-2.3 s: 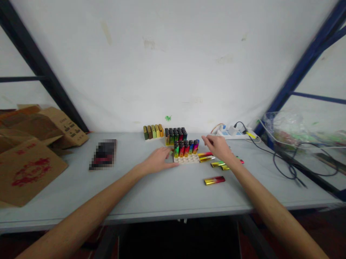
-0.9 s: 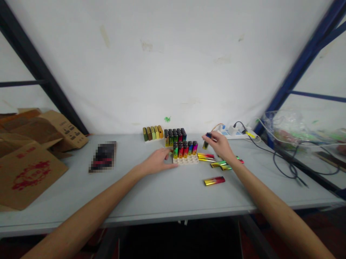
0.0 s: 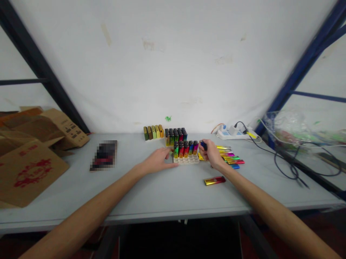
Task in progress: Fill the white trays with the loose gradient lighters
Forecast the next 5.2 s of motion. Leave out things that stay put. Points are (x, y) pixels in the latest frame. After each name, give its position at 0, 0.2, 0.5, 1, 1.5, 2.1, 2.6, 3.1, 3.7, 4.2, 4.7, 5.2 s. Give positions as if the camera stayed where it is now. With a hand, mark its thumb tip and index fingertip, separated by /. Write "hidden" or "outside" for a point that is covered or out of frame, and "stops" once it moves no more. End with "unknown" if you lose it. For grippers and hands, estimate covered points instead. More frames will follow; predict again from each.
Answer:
blue-gold gradient lighter: (204, 145) (203, 143) (197, 143) (193, 149) (192, 151) stops
red-gold gradient lighter: (203, 155) (203, 155) (203, 155) (203, 155) (203, 155) (205, 155) (206, 145) (207, 148) (209, 142) (204, 142) (200, 148) (197, 150)
right hand: (201, 139)/(203, 149) (204, 134)/(197, 145) (196, 142)/(196, 144) (191, 149)/(193, 152) (192, 148)/(195, 148) (207, 157)/(208, 156) (204, 141)/(206, 142) (205, 136)/(204, 145) (200, 141)/(207, 149) (196, 142)/(201, 148) (195, 150)/(199, 152) (196, 151)/(200, 153)

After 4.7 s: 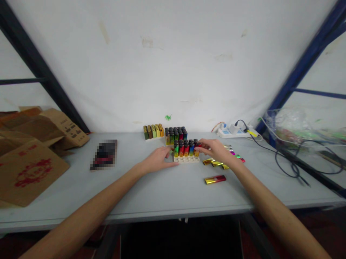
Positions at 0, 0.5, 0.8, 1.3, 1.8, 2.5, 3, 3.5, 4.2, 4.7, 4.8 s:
silver-gold gradient lighter: (210, 160) (210, 160) (210, 160) (206, 146) (208, 146) (207, 141) (198, 150) (195, 139) (177, 153) stops
right hand: (196, 148)/(200, 151) (196, 150)/(200, 151) (204, 160)/(205, 156) (207, 144)/(206, 146) (202, 140)/(205, 149) (202, 141)/(207, 148) (194, 144)/(195, 149) (200, 139)/(197, 138) (180, 154)/(180, 155) (184, 152)/(189, 158) (193, 146)/(197, 152)

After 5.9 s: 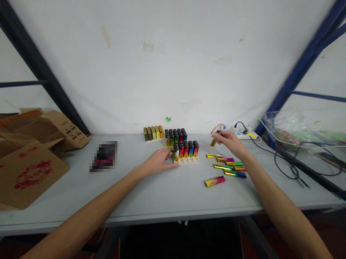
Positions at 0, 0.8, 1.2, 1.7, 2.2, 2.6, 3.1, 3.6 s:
silver-gold gradient lighter: (215, 140) (206, 143) (203, 142) (188, 153) (182, 154) stops
magenta-gold gradient lighter: (225, 160) (225, 160) (225, 160) (225, 160) (225, 160) (225, 159) (224, 158) (215, 140)
right hand: (213, 135)/(216, 140) (199, 141)/(207, 150) (197, 142)/(199, 148) (187, 153)/(189, 154) (181, 155)/(185, 156) (191, 146)/(197, 153) (221, 159)/(218, 157) (210, 145)/(208, 144)

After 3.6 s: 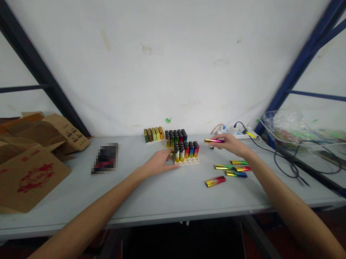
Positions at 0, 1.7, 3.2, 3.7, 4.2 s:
magenta-gold gradient lighter: (215, 140) (192, 148) (187, 155) stops
green-gold gradient lighter: (239, 163) (239, 163) (239, 163) (228, 160) (227, 158)
blue-gold gradient lighter: (236, 174) (236, 174) (236, 174) (226, 164) (222, 170)
right hand: (210, 145)/(208, 145) (192, 147)/(192, 153) (237, 170)/(230, 157) (231, 165)/(223, 160) (234, 159)/(231, 156)

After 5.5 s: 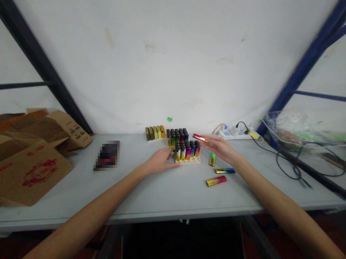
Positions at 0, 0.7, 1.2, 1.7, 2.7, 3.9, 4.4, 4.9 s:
red-gold gradient lighter: (200, 138) (209, 139) (210, 144) (207, 144) (195, 152) stops
right hand: (204, 141)/(201, 138) (206, 139)/(204, 138) (202, 141)/(211, 150) (199, 142)/(205, 149) (193, 153)/(199, 155) (206, 137)/(206, 147) (213, 145)/(209, 143) (206, 140)/(203, 135)

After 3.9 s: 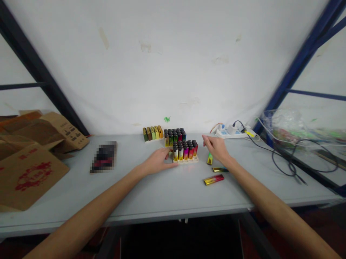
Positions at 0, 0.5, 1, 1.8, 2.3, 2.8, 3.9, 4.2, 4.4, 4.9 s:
silver-gold gradient lighter: hidden (210, 144) (205, 140) (208, 138) (212, 134) (207, 143) (200, 150) (197, 152) stops
right hand: (203, 137)/(203, 146) (210, 144)/(206, 142) (203, 139)/(200, 135) (201, 138)/(203, 142) (207, 133)/(214, 144) (200, 142)/(208, 150) (196, 153)/(196, 154) (193, 152)/(200, 156) (194, 154)/(204, 157) (218, 155)/(221, 155)

